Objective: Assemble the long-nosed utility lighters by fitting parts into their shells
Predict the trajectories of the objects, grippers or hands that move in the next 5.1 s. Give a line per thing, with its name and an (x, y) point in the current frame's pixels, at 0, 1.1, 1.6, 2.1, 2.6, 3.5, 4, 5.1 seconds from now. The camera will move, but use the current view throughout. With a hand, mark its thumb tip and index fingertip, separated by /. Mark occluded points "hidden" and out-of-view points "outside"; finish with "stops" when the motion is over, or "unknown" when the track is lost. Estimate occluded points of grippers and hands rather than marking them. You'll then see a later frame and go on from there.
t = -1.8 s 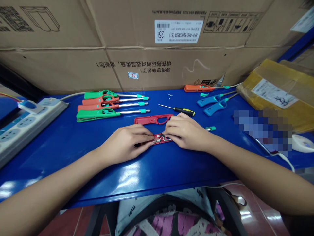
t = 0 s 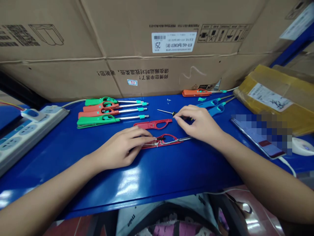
open red lighter body with metal nozzle: (160, 142) (160, 142) (160, 142) (159, 143) (152, 145) (158, 142) stops
small green trigger piece: (202, 99) (202, 99) (202, 98) (199, 98) (156, 132) (170, 137) (169, 139) (167, 138)
left hand: (141, 144)/(158, 141) (140, 143)/(156, 141) (139, 143)/(156, 141) (146, 149)/(160, 144) (153, 140)/(156, 135) (154, 145)/(159, 142) stops
right hand: (177, 119)/(174, 122) (176, 129)/(173, 127) (199, 100)/(197, 98) (198, 97)/(200, 95) (161, 134)/(159, 133) (174, 142)/(165, 138) (172, 141)/(166, 140) (174, 139)/(172, 141)

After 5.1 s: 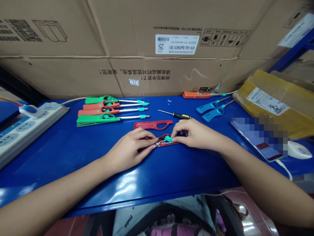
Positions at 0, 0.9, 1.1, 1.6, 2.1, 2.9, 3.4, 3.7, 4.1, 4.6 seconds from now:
open red lighter body with metal nozzle: (160, 142) (159, 142) (158, 143) (156, 144) stops
small green trigger piece: (168, 138) (166, 140) (165, 140) (158, 145) (158, 146) (158, 144) stops
left hand: (155, 146)/(161, 143) (154, 147)/(160, 143) (153, 147)/(159, 143) (158, 147)/(156, 143) (157, 148)/(157, 142) (157, 144)/(161, 138) (157, 144)/(160, 138) stops
right hand: (175, 139)/(172, 141) (174, 141)/(173, 145) (173, 142)/(173, 145) (165, 147)/(166, 146) (166, 150)/(164, 140) (166, 145)/(166, 148) (166, 146)/(166, 149) (166, 145)/(167, 148) stops

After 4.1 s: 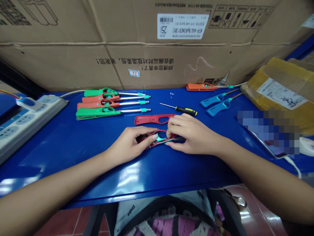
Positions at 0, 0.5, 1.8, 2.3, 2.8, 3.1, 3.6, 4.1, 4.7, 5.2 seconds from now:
left hand: (159, 137)/(162, 131) (158, 137)/(161, 130) (159, 135)/(161, 131) (158, 137)/(161, 131) (156, 135)/(163, 132) (153, 134)/(162, 133) (152, 138)/(164, 130) (152, 137)/(164, 131) (151, 137)/(164, 132) (158, 137)/(164, 133)
right hand: (168, 142)/(170, 139) (167, 141)/(170, 141) (166, 138)/(166, 137) (166, 143)/(166, 143) (167, 139)/(166, 140) (168, 140)/(166, 142) (169, 135)/(168, 140) (170, 137)/(168, 142) (167, 136)/(167, 140) (165, 141)/(163, 139)

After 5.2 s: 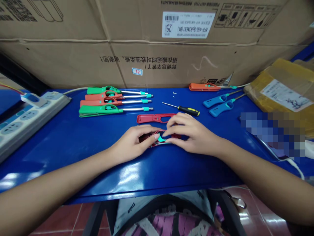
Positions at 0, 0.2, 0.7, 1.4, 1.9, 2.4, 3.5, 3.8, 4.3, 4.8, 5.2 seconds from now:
left hand: (161, 136)/(166, 132) (159, 136)/(165, 125) (158, 141)/(163, 136) (159, 138)/(159, 127) (157, 136)/(159, 130) (155, 135)/(159, 129) (155, 135)/(159, 129) (155, 134)/(160, 129) (155, 136)/(160, 129) stops
right hand: (168, 140)/(166, 138) (167, 140)/(166, 127) (168, 139)/(165, 129) (166, 139)/(163, 132) (177, 138)/(178, 136) (176, 133)/(173, 134) (180, 132)/(173, 135) (177, 134)/(172, 134) (165, 136)/(166, 136) (165, 139)/(166, 140) (166, 139)/(164, 139)

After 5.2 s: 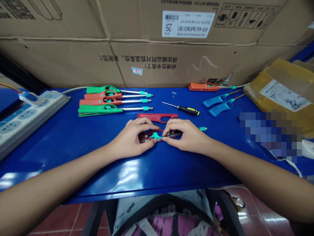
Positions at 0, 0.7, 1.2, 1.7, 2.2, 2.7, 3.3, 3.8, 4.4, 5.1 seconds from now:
small green trigger piece: (156, 136) (157, 137) (159, 136) (159, 137) (161, 136) (163, 134) (163, 132) (162, 132) stops
left hand: (156, 140)/(161, 130) (153, 138)/(162, 131) (143, 138)/(160, 131) (138, 141)/(157, 135) (142, 140)/(146, 139) (152, 155)/(151, 138) (137, 145)/(150, 137) (143, 141)/(157, 131) (157, 131)/(155, 132) (151, 130)/(157, 128)
right hand: (166, 138)/(164, 139) (166, 138)/(164, 140) (171, 135)/(165, 137) (171, 135)/(168, 134) (173, 135)/(175, 134) (175, 136)/(178, 135) (172, 131)/(174, 132) (166, 133)/(170, 135) (167, 133)/(166, 127) (166, 140)/(158, 133)

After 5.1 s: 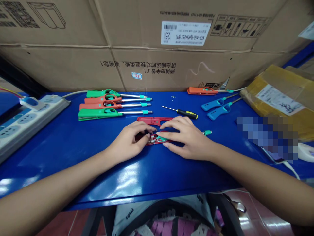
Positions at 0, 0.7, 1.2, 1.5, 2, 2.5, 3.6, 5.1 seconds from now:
red lighter shell cover: (155, 121) (155, 121) (155, 121) (157, 121) (156, 120) (164, 119) (157, 136) (158, 139)
left hand: (151, 134)/(157, 132) (153, 140)/(159, 137) (153, 140)/(160, 136) (151, 136)/(158, 131) (144, 123)/(146, 119) (147, 129)/(145, 128) (148, 146)/(151, 137) (155, 145)/(156, 142)
right hand: (165, 144)/(158, 137) (169, 143)/(160, 133) (164, 139)/(168, 139) (174, 124)/(175, 126) (176, 125)/(170, 118) (182, 120)/(177, 112) (174, 137)/(171, 130) (168, 141)/(165, 136)

